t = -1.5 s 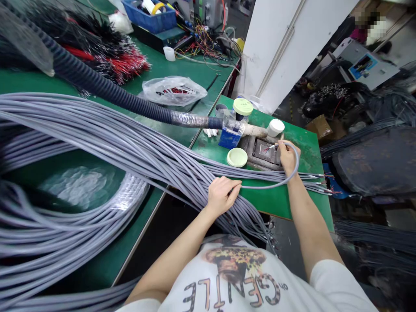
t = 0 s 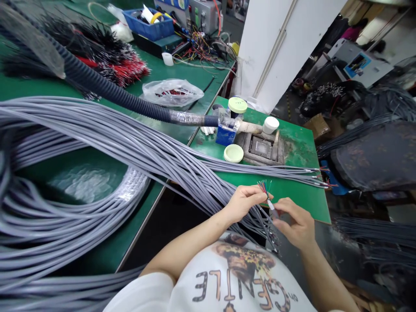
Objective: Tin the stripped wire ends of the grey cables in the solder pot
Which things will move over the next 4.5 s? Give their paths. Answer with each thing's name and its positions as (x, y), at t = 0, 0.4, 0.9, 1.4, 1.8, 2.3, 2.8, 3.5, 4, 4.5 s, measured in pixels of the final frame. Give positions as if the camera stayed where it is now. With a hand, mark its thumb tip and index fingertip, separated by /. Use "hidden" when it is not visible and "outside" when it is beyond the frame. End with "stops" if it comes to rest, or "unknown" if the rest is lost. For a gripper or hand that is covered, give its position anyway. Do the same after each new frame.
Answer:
grey cable with stripped wire ends: (272, 209) (268, 208) (268, 205) (270, 200) (269, 199) (269, 191) (270, 188) (271, 179) (294, 188) (289, 180)
left hand: (267, 195)/(266, 201) (263, 192)/(259, 193) (263, 190)/(262, 192) (266, 193)/(264, 194) (263, 194)/(263, 196) (264, 193)/(262, 196) (264, 187)/(262, 189) (263, 184)/(263, 185) (257, 187)/(259, 186) (257, 188)/(259, 186)
right hand: (274, 219)/(272, 210) (268, 218)/(268, 214) (268, 215)/(268, 211) (268, 200)/(269, 201) (265, 194)/(269, 201) (268, 189)/(269, 194) (267, 189)/(268, 194) (268, 178)/(269, 181) (270, 152)/(275, 154) (265, 150)/(271, 150)

